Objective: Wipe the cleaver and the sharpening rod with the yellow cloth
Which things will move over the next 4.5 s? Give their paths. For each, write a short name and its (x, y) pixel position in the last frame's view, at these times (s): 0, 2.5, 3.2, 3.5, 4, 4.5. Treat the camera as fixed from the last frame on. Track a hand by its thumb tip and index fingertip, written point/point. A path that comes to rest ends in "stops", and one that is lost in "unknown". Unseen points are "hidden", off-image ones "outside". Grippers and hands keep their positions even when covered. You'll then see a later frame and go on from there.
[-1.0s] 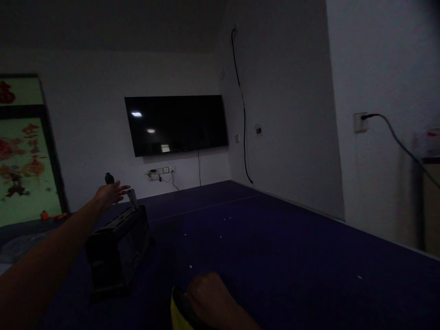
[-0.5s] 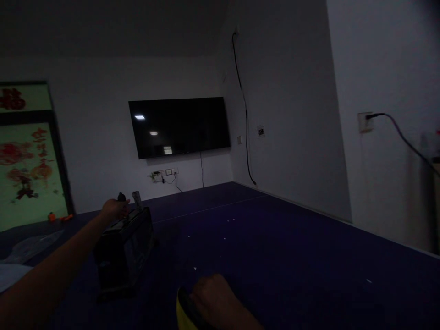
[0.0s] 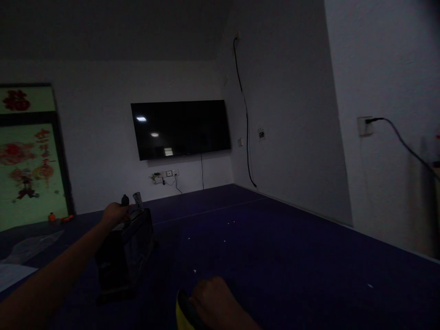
black knife block with sharpening rod: (126, 252) (135, 236) (196, 223) (236, 224) (251, 223) (251, 226)
steel cleaver: (138, 200) (140, 201) (201, 185) (227, 178) (243, 181) (244, 183)
right hand: (192, 301)/(197, 305) (126, 244)/(147, 222) (198, 208)/(213, 195) (234, 209)/(250, 197) (253, 208)/(271, 196) (254, 209)/(272, 199)

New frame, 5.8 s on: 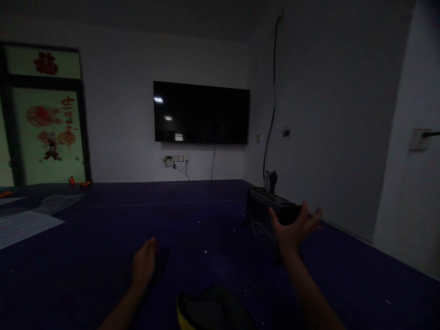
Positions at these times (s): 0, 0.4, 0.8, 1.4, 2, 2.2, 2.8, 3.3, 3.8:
yellow and grey cloth: (213, 310) (213, 310) (202, 308) (202, 312) (218, 294) (216, 295) (211, 303) stops
left hand: (154, 239)/(158, 249) (191, 264)/(188, 274) (200, 279)/(195, 288) (200, 278)/(195, 287) (202, 298)/(195, 282) (203, 290)/(196, 286) (197, 277)/(195, 285) stops
right hand: (270, 209)/(301, 202) (214, 257)/(217, 267) (205, 283)/(208, 289) (202, 282)/(207, 289) (235, 241)/(233, 261) (230, 243)/(229, 263) (204, 271)/(208, 279) (201, 277)/(207, 280) (205, 277)/(207, 280)

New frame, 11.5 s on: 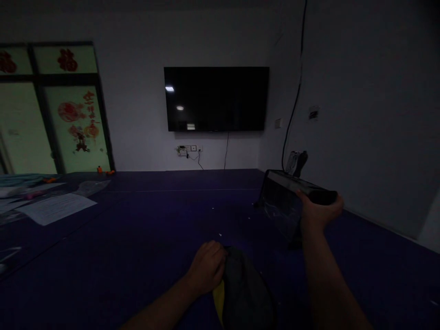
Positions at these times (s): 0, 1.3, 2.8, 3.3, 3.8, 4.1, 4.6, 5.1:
black knife block with sharpening rod: (292, 206) (174, 200) (170, 202) (169, 200) (166, 204) (169, 205) stops
steel cleaver: (291, 163) hidden (178, 166) stops
yellow and grey cloth: (241, 289) (235, 280) (235, 280) (235, 280) (235, 280) (235, 280) (237, 286) (234, 284)
left hand: (223, 261)/(229, 259) (168, 184)/(164, 177) unknown
right hand: (296, 188)/(335, 192) (163, 196)/(194, 188) (158, 206)/(185, 194) (176, 204)/(185, 196) unknown

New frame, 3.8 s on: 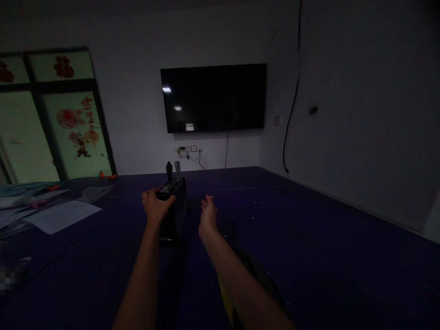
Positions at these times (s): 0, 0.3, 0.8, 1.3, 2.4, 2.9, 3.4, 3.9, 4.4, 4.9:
yellow and grey cloth: (247, 290) (247, 290) (247, 291) (242, 288) (243, 292) (242, 293) (242, 293) (242, 292) (242, 293) (238, 286)
left hand: (173, 196)/(161, 190) (171, 196)/(161, 189) (170, 195)/(159, 186) (171, 193)/(161, 187) (170, 193)/(160, 190) (169, 194)/(160, 191) (168, 194)/(159, 192) (164, 194)/(156, 191) (166, 192)/(155, 187) (194, 180)/(189, 172)

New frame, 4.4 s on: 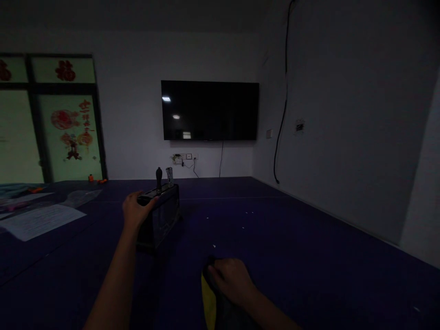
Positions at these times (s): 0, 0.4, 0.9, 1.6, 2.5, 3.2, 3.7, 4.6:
steel cleaver: (170, 176) (171, 173) (170, 173) (170, 168) (185, 158) (216, 225) (222, 233) (193, 239)
left hand: (156, 197)/(145, 192) (185, 185)/(181, 178) (178, 178)/(171, 174) (176, 171)/(171, 170) (159, 134)/(164, 135) (177, 219)/(180, 219) (178, 227)/(182, 231) (192, 252)/(191, 269)
right hand: (212, 266)/(216, 277) (212, 268)/(215, 278) (211, 269)/(214, 278) (212, 270)/(215, 279) (213, 266)/(215, 274) (220, 255)/(216, 245) (230, 241)/(235, 251) (218, 247)/(220, 266)

